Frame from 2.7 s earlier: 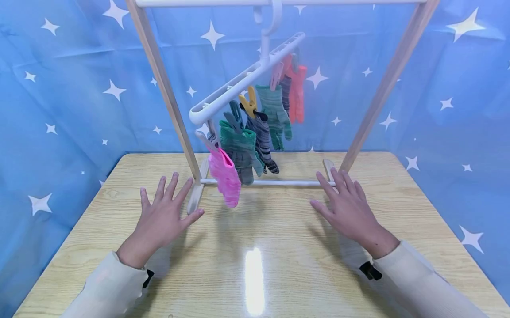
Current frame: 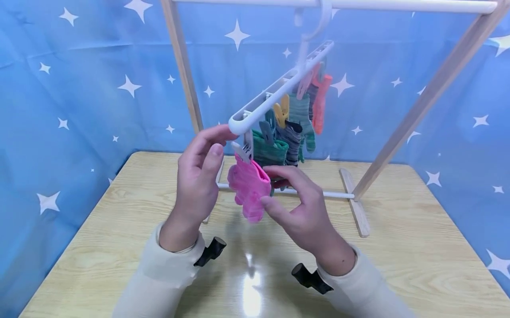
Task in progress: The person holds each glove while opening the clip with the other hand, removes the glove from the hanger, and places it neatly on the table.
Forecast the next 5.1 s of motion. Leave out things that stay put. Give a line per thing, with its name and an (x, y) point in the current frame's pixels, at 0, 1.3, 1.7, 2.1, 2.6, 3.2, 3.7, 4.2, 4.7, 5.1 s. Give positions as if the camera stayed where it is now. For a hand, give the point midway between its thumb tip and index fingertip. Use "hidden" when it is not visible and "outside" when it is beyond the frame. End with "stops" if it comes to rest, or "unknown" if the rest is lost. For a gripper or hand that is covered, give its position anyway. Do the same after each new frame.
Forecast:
pink knit glove: (250, 187) (254, 201) (257, 201) (256, 208) (256, 203) stops
gray clothes clip: (245, 150) (259, 161) (263, 164) stops
left hand: (233, 135) (264, 146) (270, 150) (273, 154) (272, 151) (273, 152) (273, 148) stops

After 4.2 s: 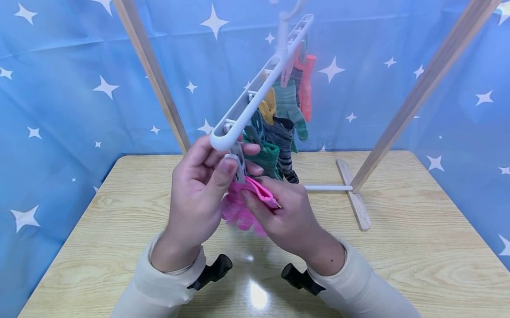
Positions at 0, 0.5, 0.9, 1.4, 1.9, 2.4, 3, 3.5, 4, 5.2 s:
right hand: (249, 194) (250, 194) (250, 194) (251, 195) (251, 195) (251, 195) (251, 193) (253, 195) (255, 199) (258, 204)

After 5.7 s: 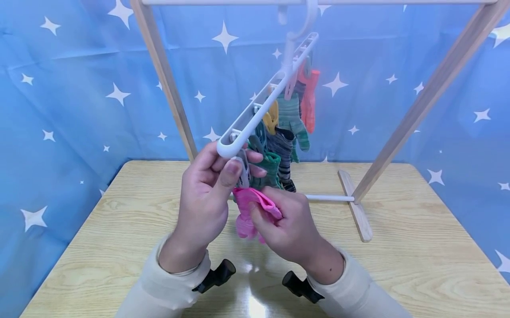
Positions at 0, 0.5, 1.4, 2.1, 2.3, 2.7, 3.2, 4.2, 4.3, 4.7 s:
pink knit glove: (249, 211) (253, 212) (257, 214) (263, 218) (266, 218) (276, 221) (297, 234) (316, 235) (316, 234) (320, 235)
gray clothes clip: (242, 171) (245, 171) (246, 171) (242, 166) (240, 164) (239, 162) (238, 161) stops
left hand: (249, 152) (251, 151) (252, 152) (247, 145) (245, 143) (243, 141) (242, 144) stops
right hand: (264, 211) (265, 209) (266, 211) (271, 211) (272, 210) (279, 211) (300, 218) (329, 221) (330, 221) (330, 215)

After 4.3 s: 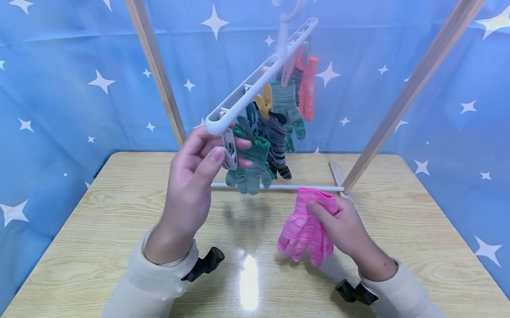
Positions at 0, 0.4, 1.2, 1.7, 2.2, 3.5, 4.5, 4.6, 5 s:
pink knit glove: (308, 225) (307, 224) (322, 222) (326, 227) (335, 239) (338, 233) (353, 214) stops
white plastic clip hanger: (271, 67) (269, 67) (271, 68) (273, 67) (278, 67) (280, 68) stops
right hand: (321, 212) (322, 206) (319, 202) (318, 200) (317, 206) (313, 233) (320, 213) stops

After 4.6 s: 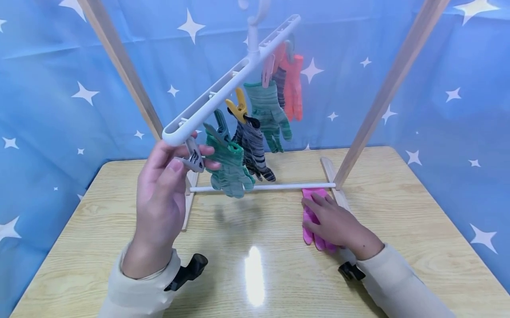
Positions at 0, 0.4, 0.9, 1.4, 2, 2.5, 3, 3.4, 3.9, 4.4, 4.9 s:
pink knit glove: (316, 218) (317, 220) (315, 219) (316, 220) (338, 210) stops
green knit glove: (229, 167) (229, 167) (229, 167) (229, 167) (229, 167) (229, 167) (229, 167) (229, 167) (226, 169) (231, 176) (230, 178)
white plastic clip hanger: (241, 72) (242, 70) (240, 73) (241, 72) (232, 74) (230, 75) (232, 70) (231, 71) (238, 72) stops
gray clothes clip: (194, 159) (193, 160) (187, 161) (191, 162) (175, 153) (170, 157) (195, 161) stops
left hand: (196, 144) (194, 143) (189, 144) (193, 144) (187, 146) (180, 143) (182, 121) (199, 110) (215, 116) (232, 118) (235, 118)
right hand: (310, 211) (310, 209) (316, 219) (316, 216) (314, 211) (311, 209) (296, 189) (270, 170) (250, 159) (245, 156) (241, 156)

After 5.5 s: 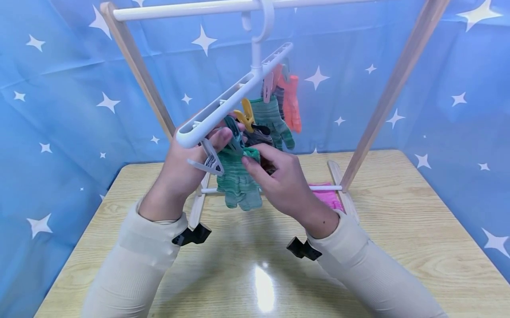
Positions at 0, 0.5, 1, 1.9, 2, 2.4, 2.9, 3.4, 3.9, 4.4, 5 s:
green knit glove: (240, 179) (242, 180) (249, 186) (277, 211) (279, 211) (285, 217) (286, 224) (286, 232) (287, 231) (284, 229) (283, 232)
teal clothes clip: (233, 134) (232, 136) (233, 135) (225, 134) (225, 134) (222, 133) (224, 133) (225, 130) stops
left hand: (241, 121) (239, 116) (239, 122) (232, 117) (232, 117) (228, 116) (229, 119) (203, 138) (166, 152) (179, 152) (184, 153)
right hand: (249, 160) (247, 161) (255, 170) (286, 189) (287, 190) (295, 191) (299, 198) (304, 205) (299, 205) (296, 200) (295, 200)

